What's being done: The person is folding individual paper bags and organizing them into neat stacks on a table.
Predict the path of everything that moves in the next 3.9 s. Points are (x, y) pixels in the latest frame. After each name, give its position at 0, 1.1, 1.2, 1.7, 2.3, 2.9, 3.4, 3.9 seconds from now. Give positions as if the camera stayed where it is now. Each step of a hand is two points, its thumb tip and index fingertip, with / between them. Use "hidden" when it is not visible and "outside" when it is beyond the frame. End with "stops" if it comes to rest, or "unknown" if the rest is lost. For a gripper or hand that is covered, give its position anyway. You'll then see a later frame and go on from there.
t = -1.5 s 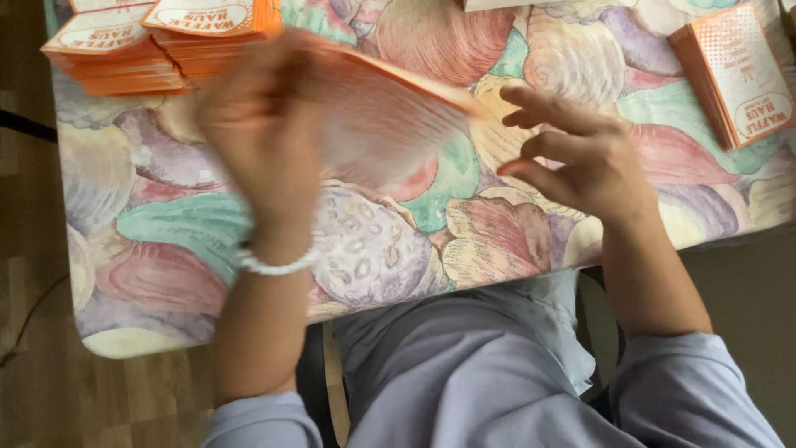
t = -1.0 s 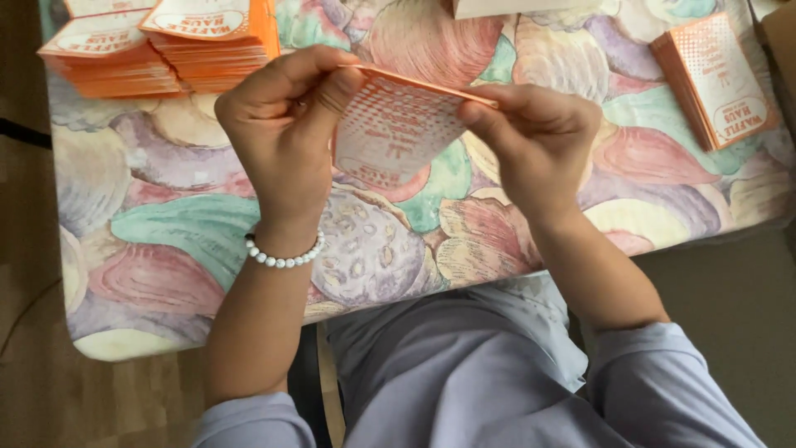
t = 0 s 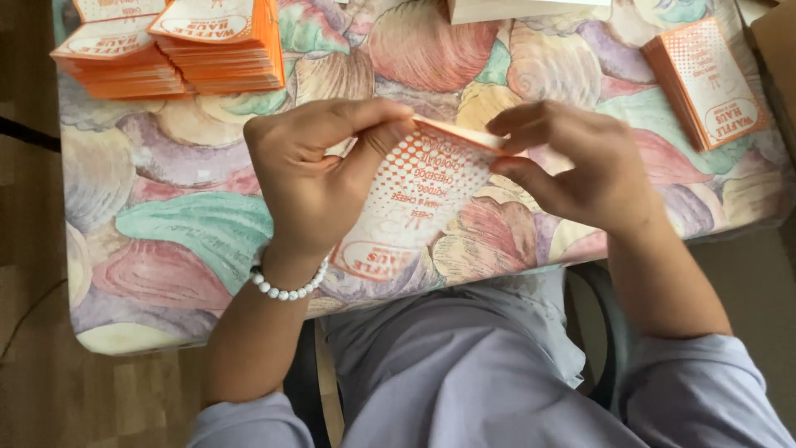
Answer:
folded orange and white Waffle Haus paper bag: (413, 193) (452, 135) (442, 134) (439, 160) stops
left hand: (410, 113)/(404, 108) (396, 127)/(394, 125) (385, 130)/(382, 130) (395, 197)/(404, 168) (396, 206)/(401, 166) (391, 206)/(400, 165) (407, 212)/(423, 167) (398, 204)/(411, 161)
right hand: (493, 168)/(505, 152) (405, 172)/(406, 150) (400, 167)/(403, 159) (413, 227)/(420, 212) (455, 199)/(446, 203) (421, 155)/(403, 135) (455, 191)/(462, 178) (490, 201)/(488, 192)

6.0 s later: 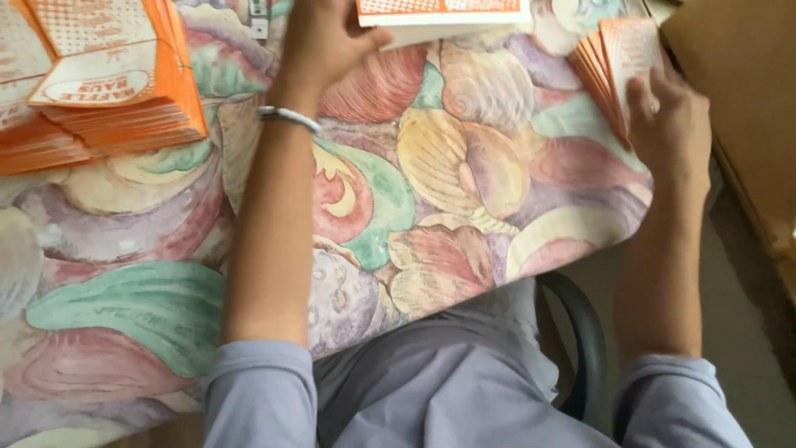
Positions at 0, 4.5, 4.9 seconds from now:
unfolded white printed paper bag sheet: (442, 10) (363, 101) (360, 90)
left hand: (389, 36)/(371, 10) (293, 91)/(290, 82) (261, 102)/(259, 123)
right hand: (639, 83)/(650, 102) (410, 64)/outside (421, 96)/(429, 75)

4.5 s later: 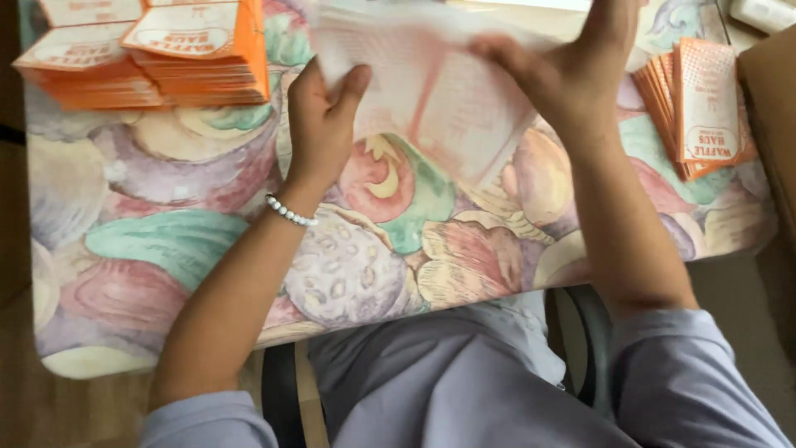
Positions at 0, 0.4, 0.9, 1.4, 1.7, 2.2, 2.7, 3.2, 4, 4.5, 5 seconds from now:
left hand: (367, 67)/(363, 59) (337, 73)/(329, 93) (338, 86)/(319, 66) (329, 84)/(335, 76) (335, 85)/(338, 77) (344, 86)/(348, 81) (341, 89)/(343, 70) (342, 90)/(342, 71) (341, 89)/(344, 72) (345, 89)/(338, 67) (354, 119)/(358, 129)
right hand: (480, 57)/outside (485, 91)/(497, 71) (482, 96)/(517, 24) (476, 97)/(506, 54) (476, 95)/(505, 69) (475, 94)/(503, 76) (476, 94)/(508, 76) (497, 80)/(513, 57) (528, 62)/(518, 73) (528, 65)/(581, 11) unknown

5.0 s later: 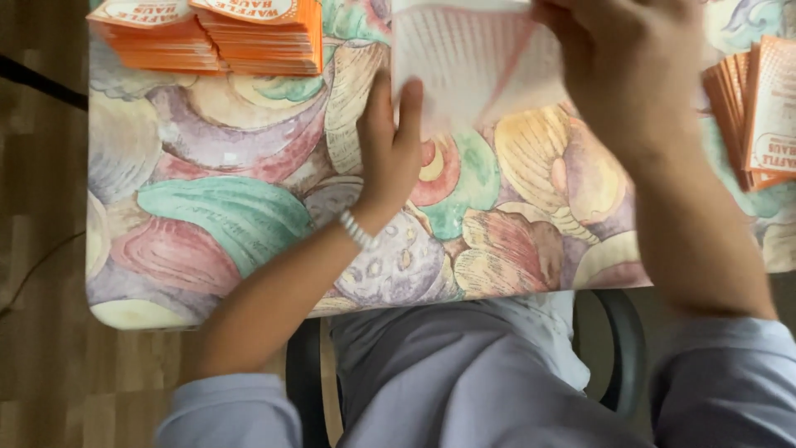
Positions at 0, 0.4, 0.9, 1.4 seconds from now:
unfolded white printed paper bag sheet: (498, 65) (504, 210) (489, 211) (490, 208)
left hand: (415, 90)/(416, 103) (409, 127)/(408, 110) (425, 140)/(428, 135) (420, 140)/(422, 142)

